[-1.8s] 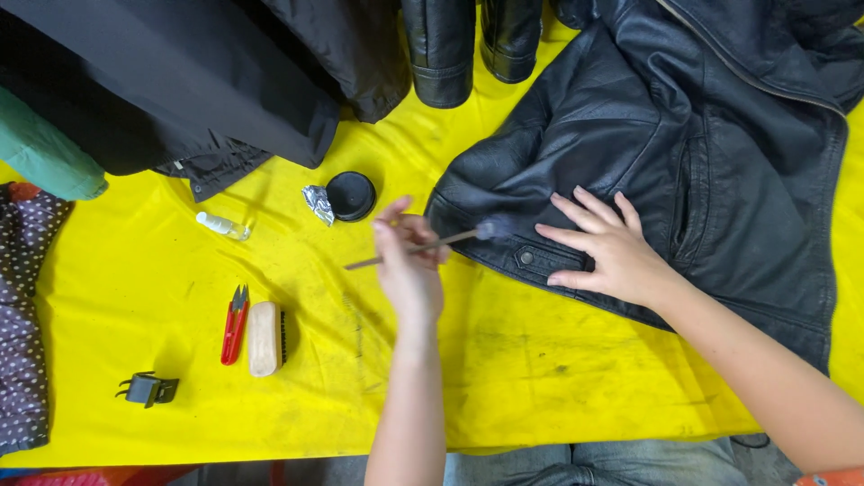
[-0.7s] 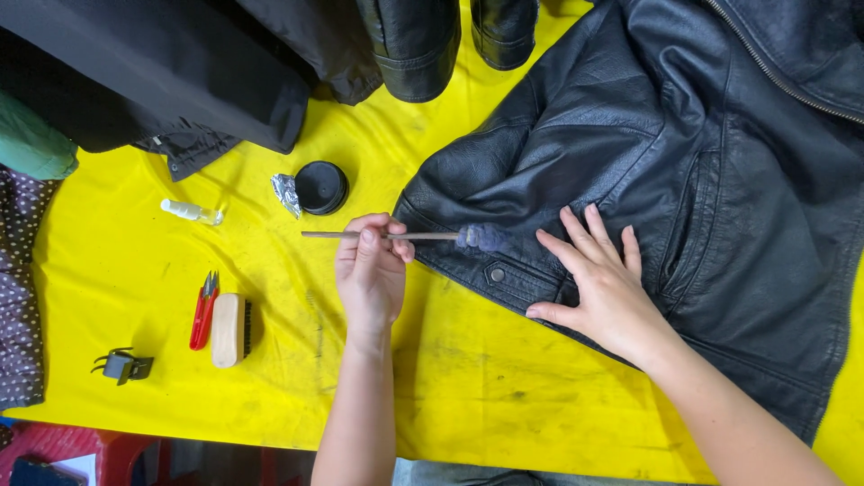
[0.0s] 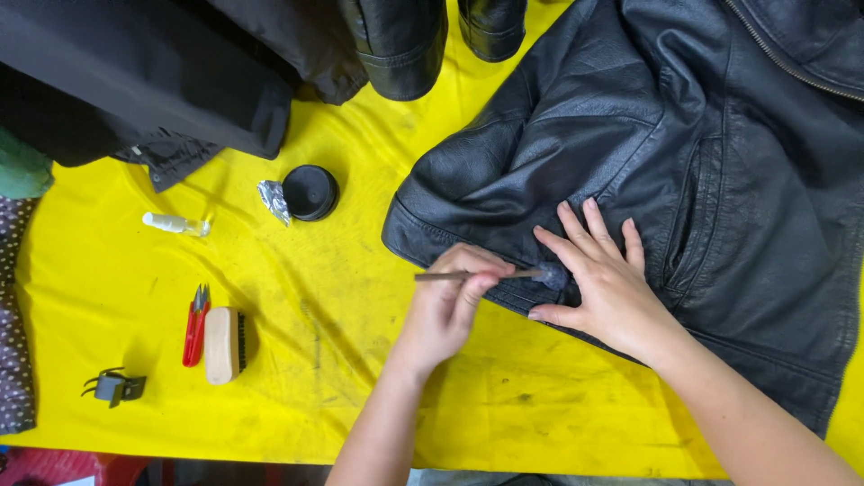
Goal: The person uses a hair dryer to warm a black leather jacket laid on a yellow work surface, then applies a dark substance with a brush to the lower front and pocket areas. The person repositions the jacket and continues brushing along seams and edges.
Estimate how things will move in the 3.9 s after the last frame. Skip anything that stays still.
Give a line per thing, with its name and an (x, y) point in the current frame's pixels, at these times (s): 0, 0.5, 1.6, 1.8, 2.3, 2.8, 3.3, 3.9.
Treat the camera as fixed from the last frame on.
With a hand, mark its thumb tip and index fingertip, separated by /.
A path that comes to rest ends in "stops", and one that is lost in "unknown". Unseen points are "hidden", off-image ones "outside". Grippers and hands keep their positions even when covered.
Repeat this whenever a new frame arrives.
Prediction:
wooden-handled dauber brush: (491, 275) (440, 254) (447, 275) (444, 277) (492, 297) (440, 283) (472, 291) (313, 261)
left hand: (484, 267)/(480, 284) (426, 246)/(447, 249) (439, 270)/(463, 272) (436, 273)/(459, 276) (478, 293)/(500, 295) (443, 279)/(463, 287) (471, 293)/(493, 297) (311, 268)/(332, 263)
right hand: (529, 315)/(537, 235) (529, 316)/(537, 233) (534, 322)/(538, 234) (534, 321)/(537, 234) (539, 341)/(540, 232) (543, 348)/(537, 230) stops

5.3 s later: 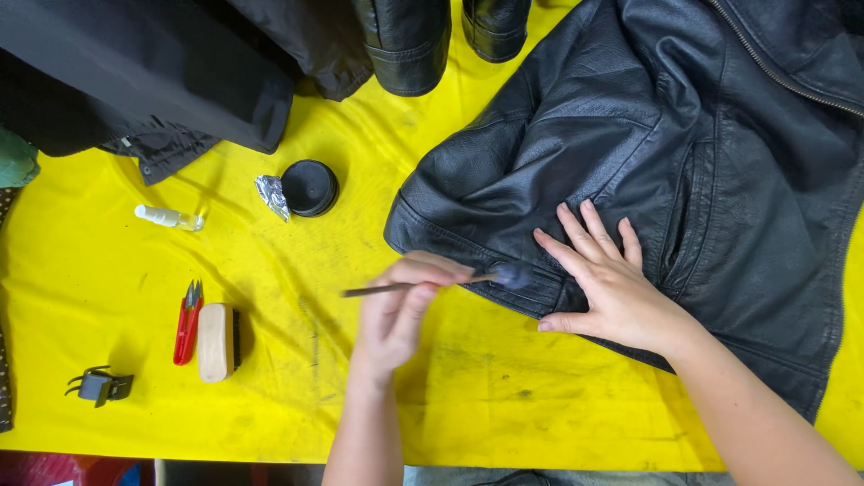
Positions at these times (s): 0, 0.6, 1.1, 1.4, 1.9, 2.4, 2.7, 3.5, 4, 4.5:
wooden-handled dauber brush: (436, 283) (402, 271) (475, 305) (431, 280) (503, 305) (483, 275) (509, 283) (450, 266) (488, 326) (513, 325)
left hand: (432, 285)/(458, 285) (400, 267)/(425, 268) (475, 303)/(497, 305) (436, 279)/(456, 284) (495, 300)/(504, 310) (476, 273)/(493, 274) (508, 281)/(521, 286) (445, 262)/(463, 265) (503, 323)/(504, 333) (514, 331)/(519, 329)
right hand: (535, 331)/(538, 240) (535, 334)/(535, 240) (537, 342)/(537, 240) (540, 341)/(538, 238) (546, 343)/(540, 239) (547, 345)/(557, 216) (544, 340)/(558, 212) (543, 340)/(553, 213) (549, 337)/(551, 210) (550, 337)/(550, 212)

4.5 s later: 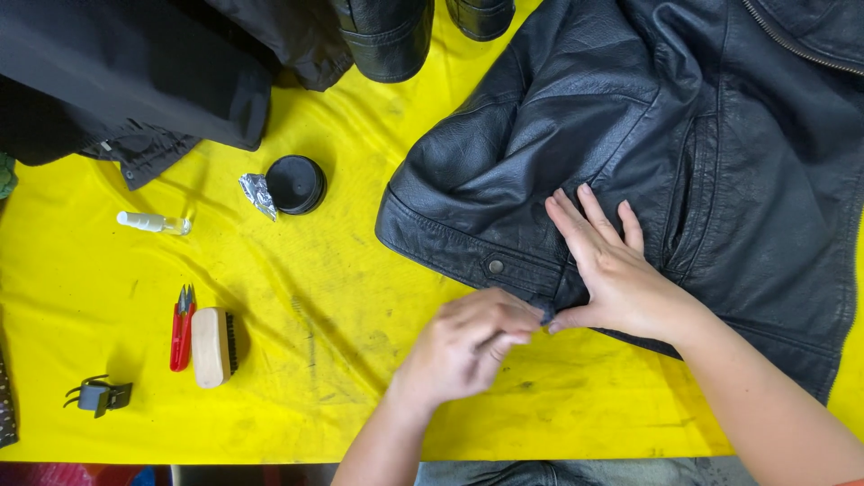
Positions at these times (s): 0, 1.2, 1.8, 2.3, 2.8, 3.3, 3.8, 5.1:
wooden-handled dauber brush: (513, 329) (486, 284) (310, 279) (271, 234) (388, 280) (464, 282) (464, 299) (527, 326)
left hand: (514, 337)/(520, 332) (492, 291)/(510, 280) (288, 288)/(312, 275) (266, 233)/(271, 214) (360, 291)/(386, 273) (468, 286)/(488, 285) (489, 302)/(505, 302) (549, 350)/(531, 342)
right hand: (553, 331)/(549, 201) (554, 337)/(556, 204) (556, 340)/(557, 207) (554, 336)/(555, 206) (550, 336)/(558, 207) (546, 337)/(552, 210) (544, 333)/(552, 208) (551, 328)/(570, 200)

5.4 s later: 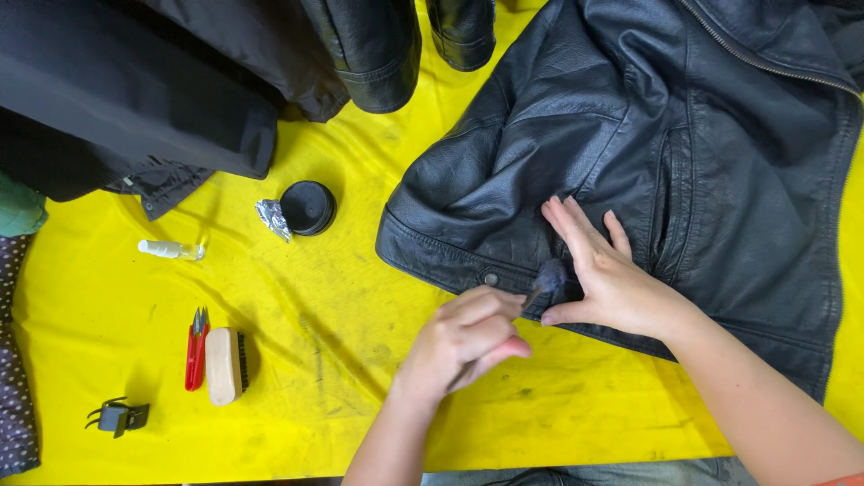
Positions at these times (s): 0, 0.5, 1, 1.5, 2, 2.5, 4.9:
wooden-handled dauber brush: (513, 319) (507, 309) (466, 306) (460, 305) (414, 289) (391, 311) (357, 242)
left hand: (532, 348)/(511, 343) (526, 332)/(511, 332) (488, 321)/(478, 323) (476, 315)/(474, 320) (421, 288)/(424, 301) (395, 289)/(406, 319) (282, 240)/(326, 245)
right hand: (537, 327)/(551, 202) (537, 328)/(553, 203) (536, 329)/(553, 206) (535, 331)/(554, 206) (535, 329)/(554, 202) (533, 325)/(551, 200) outside

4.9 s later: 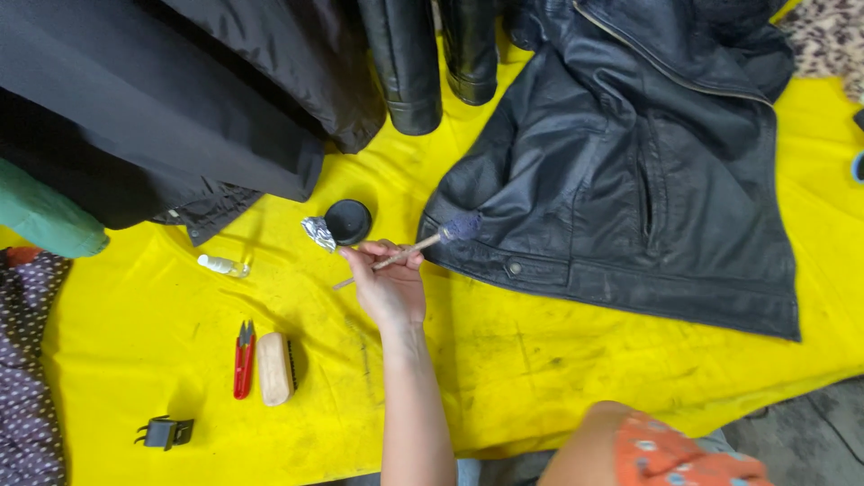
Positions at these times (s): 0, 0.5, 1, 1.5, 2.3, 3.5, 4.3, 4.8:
wooden-handled dauber brush: (408, 251) (425, 284) (420, 294) (513, 156) (444, 145) (437, 146) (447, 64) (454, 193)
black leather jacket: (629, 165) (638, 151) (648, 148) (683, 126) (662, 137) (640, 145) (644, 141) (653, 137)
left hand: (342, 253)/(382, 254) (357, 248)/(392, 251) (375, 241)/(383, 236) (571, 123)/(530, 114) (494, 108)/(483, 122) (495, 107)/(481, 111) (471, 30)/(479, 20) (503, 162)/(477, 173)
right hand: outside (622, 105)/(633, 103) (669, 128)/(705, 66) (779, 123)/(810, 63) (731, 111)/(774, 48) (712, 154)/(728, 116) (704, 155)/(731, 116) (558, 154)/(582, 148)

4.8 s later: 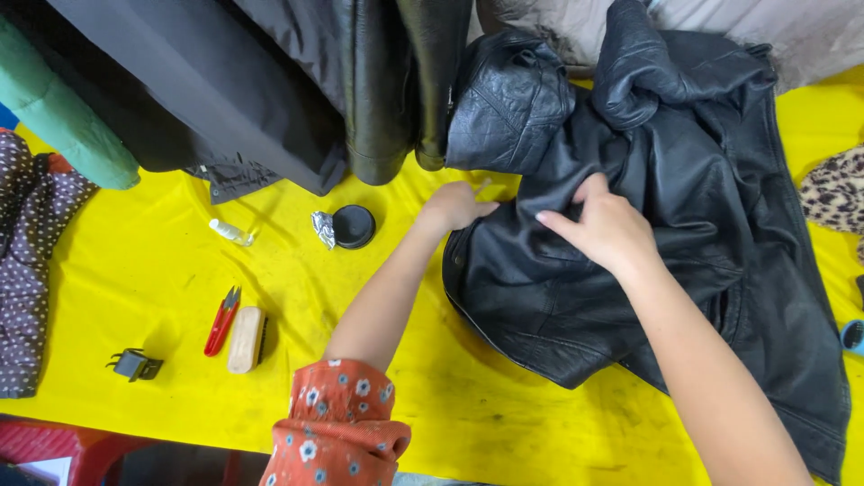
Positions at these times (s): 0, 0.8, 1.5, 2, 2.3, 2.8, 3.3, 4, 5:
wooden-handled dauber brush: (445, 216) (395, 130) (425, 92) (422, 88) (445, 126) (382, 243) (337, 239) (503, 321) (491, 330)
black leather jacket: (648, 223) (627, 196) (645, 207) (661, 206) (643, 196) (611, 192) stops
left hand: (499, 202)/(474, 203) (386, 59)/(387, 83) (442, 43)/(444, 37) (431, 28)/(429, 25) (442, 78)/(419, 65) (305, 179)/(374, 176) (311, 247)/(343, 247) (489, 347)/(492, 342) (482, 355)/(483, 347)
right hand: (550, 212)/(577, 212) (584, 195)/(591, 171) (589, 306)/(590, 269) (566, 288)/(595, 239) (565, 286)/(592, 237) (520, 296)/(549, 246) (674, 414)/(665, 384) (555, 333)/(573, 281) (552, 327)/(577, 273)

